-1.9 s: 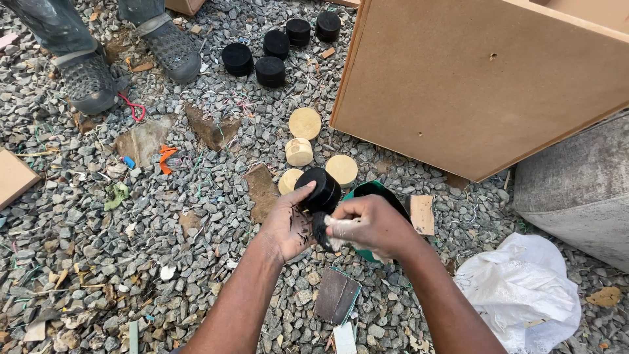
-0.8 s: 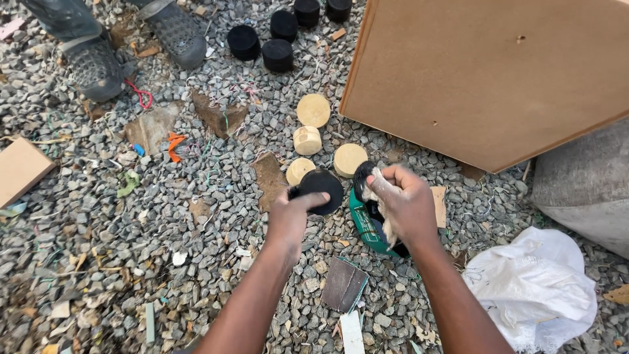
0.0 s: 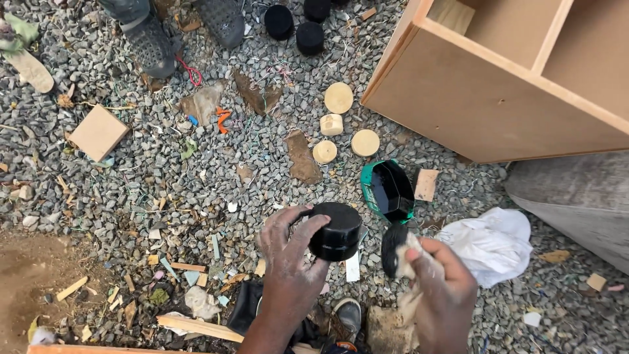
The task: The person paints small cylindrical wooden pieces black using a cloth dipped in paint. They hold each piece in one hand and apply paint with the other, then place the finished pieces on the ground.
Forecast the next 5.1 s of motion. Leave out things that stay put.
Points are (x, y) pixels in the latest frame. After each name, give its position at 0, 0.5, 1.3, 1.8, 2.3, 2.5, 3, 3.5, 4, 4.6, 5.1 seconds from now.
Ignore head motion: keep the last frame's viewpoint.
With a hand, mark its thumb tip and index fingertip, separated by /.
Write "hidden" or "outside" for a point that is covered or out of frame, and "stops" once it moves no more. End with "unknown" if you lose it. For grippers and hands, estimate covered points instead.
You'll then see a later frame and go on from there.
small black wooden cylinder: (334, 231) (328, 199) (339, 46) (344, 16) (357, 19) stops
paint-soaked cloth: (401, 258) (367, 244) (367, 65) (361, 22) (363, 43) (362, 41) (339, 66) (371, 214) (404, 248) (379, 245) (391, 218)
left hand: (327, 249)/(327, 222) (313, 228)/(320, 183) (339, 42)/(290, 59) (342, 7)/(310, 28) (356, 15)/(331, 31) (356, 10)/(345, 32) (305, 15)/(321, 34) (328, 166)/(328, 172) (323, 191)/(324, 209) (322, 215)/(323, 218) (342, 192)/(348, 208)
right hand: (413, 249)/(403, 249) (374, 232)/(365, 236) (376, 58)/(373, 63) (368, 12)/(369, 28) (371, 38)/(375, 47) (368, 39)/(371, 43) (352, 63)/(350, 56) (380, 203)/(373, 202) (420, 246)/(420, 236) (390, 245)/(393, 235) (402, 217)/(397, 213)

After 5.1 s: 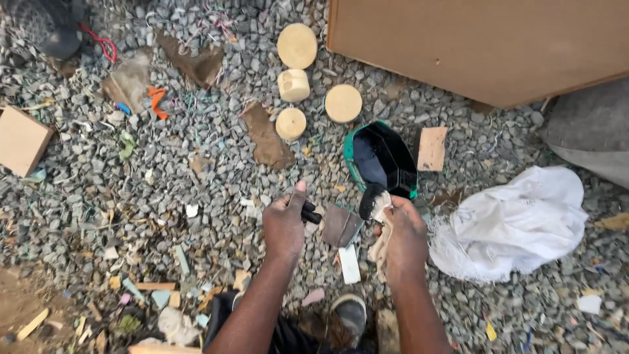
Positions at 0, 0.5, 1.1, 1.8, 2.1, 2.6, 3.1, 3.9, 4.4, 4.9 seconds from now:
paint-soaked cloth: (378, 211) (382, 156) (383, 178) (385, 169) (382, 171) (379, 170) (375, 170) (389, 170) (335, 148) (330, 149)
small wooden cylinder: (291, 124) (291, 124) (330, 174) (316, 170) (316, 166) (324, 165) (322, 159) (323, 153) (317, 153) (315, 148)
left hand: (300, 185)/(315, 206) (312, 131)/(294, 105) (308, 152)/(326, 159) (296, 142)/(317, 160) (295, 138)/(313, 157) (304, 139)/(321, 156) (302, 136)/(319, 149) (302, 133)/(320, 143) (305, 128)/(323, 141) (308, 123)/(322, 136)
right hand: (393, 209)/(387, 202) (376, 146)/(386, 140) (383, 170)/(384, 162) (385, 169)/(389, 160) (382, 167)/(385, 164) (379, 159)/(376, 165) (370, 161)/(374, 157) (393, 157)/(381, 156) (338, 155)/(335, 135) (326, 162)/(324, 142)

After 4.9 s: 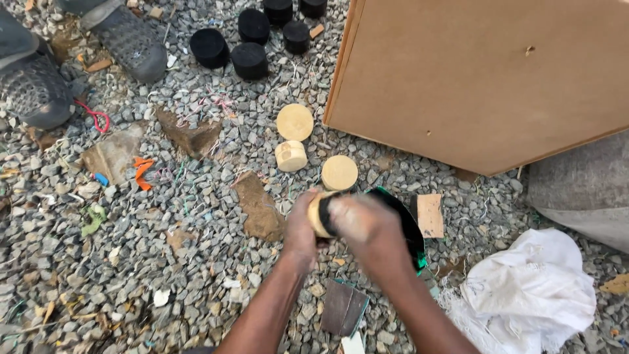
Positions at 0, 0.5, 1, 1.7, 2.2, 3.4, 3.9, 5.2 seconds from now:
paint-soaked cloth: (341, 214) (336, 222) (357, 208) (379, 203) (389, 206) (379, 213) (379, 208) (374, 201)
small wooden cylinder: (322, 214) (315, 208) (328, 211) (325, 196) (337, 212) (336, 214) (346, 221) (337, 213)
left hand: (315, 188)/(328, 202) (299, 184)/(314, 195) (312, 192)/(331, 200) (320, 192)/(322, 189) (336, 216)/(337, 199) (333, 221)/(339, 195) (343, 227)/(349, 206) (331, 213)/(334, 209)
right hand: (337, 228)/(334, 207) (337, 231)/(332, 225) (359, 218)/(353, 202) (377, 196)/(373, 199) (388, 200)/(387, 198) (385, 223)/(376, 207) (380, 213)/(377, 194) (378, 212)/(371, 193)

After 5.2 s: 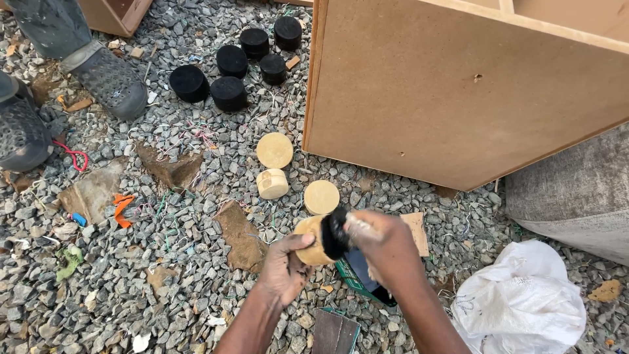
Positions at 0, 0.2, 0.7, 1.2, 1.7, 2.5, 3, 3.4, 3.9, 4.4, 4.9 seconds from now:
paint-soaked cloth: (350, 226) (333, 233) (347, 225) (372, 236) (365, 259) (364, 264) (361, 261) (365, 254) (362, 249) (341, 233) (355, 211)
small wooden cylinder: (317, 240) (313, 239) (310, 232) (306, 229) (304, 235) (301, 231) (296, 232) (296, 229) (295, 219) (290, 217) (326, 245)
left hand: (310, 240)/(314, 236) (309, 234)/(312, 234) (302, 228)/(306, 227) (314, 224)/(284, 218) (303, 222)/(306, 223) (289, 216)/(301, 216) (279, 213)/(296, 214) (277, 222)/(287, 215) (291, 224)/(291, 220) (282, 223)/(289, 226) (315, 245)/(324, 241)
right hand: (355, 237)/(347, 218) (336, 244)/(326, 225) (349, 236)/(344, 220) (371, 236)/(377, 230) (361, 266)/(369, 248) (359, 274)/(366, 254) (360, 250)/(360, 256) (370, 247)/(363, 256) (368, 243)/(362, 257) (351, 232)/(339, 232) (355, 214)/(349, 210)

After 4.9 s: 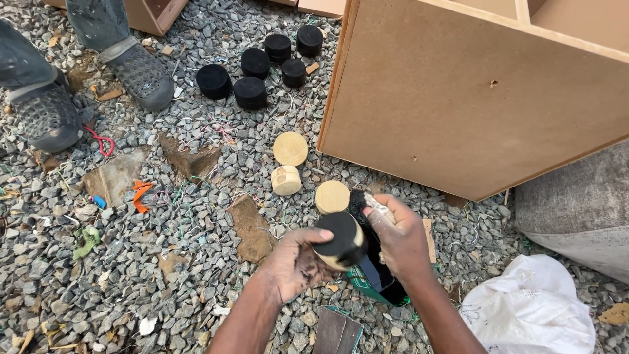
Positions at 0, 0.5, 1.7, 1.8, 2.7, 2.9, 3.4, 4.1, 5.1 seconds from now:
paint-soaked cloth: (369, 208) (328, 232) (366, 220) (362, 228) (364, 217) (329, 241) (374, 209) (350, 221) (360, 223)
small wooden cylinder: (339, 240) (313, 217) (341, 254) (347, 270) (329, 225) (313, 210) (327, 228) (318, 218) (328, 253)
left hand: (330, 237)/(336, 237) (303, 214)/(313, 223) (336, 261)/(341, 241) (346, 273)/(345, 253) (326, 216)/(331, 225) (309, 204)/(316, 217) (324, 225)/(329, 225) (316, 218)/(321, 219) (331, 257)/(335, 239)
right hand: (369, 211)/(362, 207) (328, 244)/(327, 233) (364, 214)/(363, 223) (359, 226)/(364, 232) (358, 219)/(361, 220) (324, 252)/(328, 251) (368, 202)/(371, 206) (351, 222)/(344, 220) (356, 221)/(354, 226)

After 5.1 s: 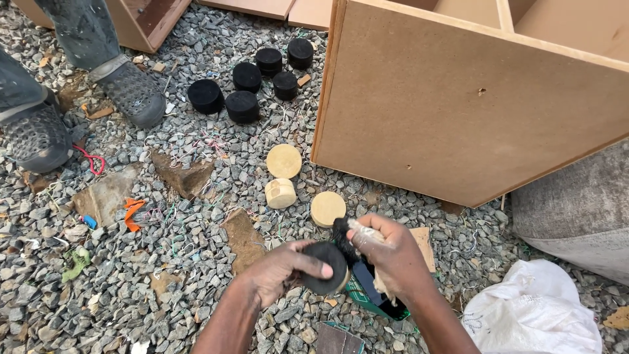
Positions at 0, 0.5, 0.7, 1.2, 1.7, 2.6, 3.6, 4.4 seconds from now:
paint-soaked cloth: (355, 236) (311, 272) (338, 238) (359, 232) (359, 240) (328, 264) (353, 230) (364, 233)
small wooden cylinder: (323, 267) (301, 225) (302, 219) (318, 245) (304, 224) (299, 230) (311, 226) (323, 234)
left hand: (327, 272)/(331, 253) (297, 220)/(302, 221) (299, 214)/(306, 222) (315, 241)/(324, 238) (294, 216)/(312, 218) (291, 224)/(297, 223) (304, 213)/(316, 228) (332, 240)/(327, 235)
right hand: (351, 234)/(349, 239) (311, 284)/(310, 272) (329, 252)/(334, 243) (354, 225)/(353, 237) (357, 227)/(352, 228) (328, 271)/(325, 261) (352, 230)/(354, 225) (363, 226)/(361, 235)

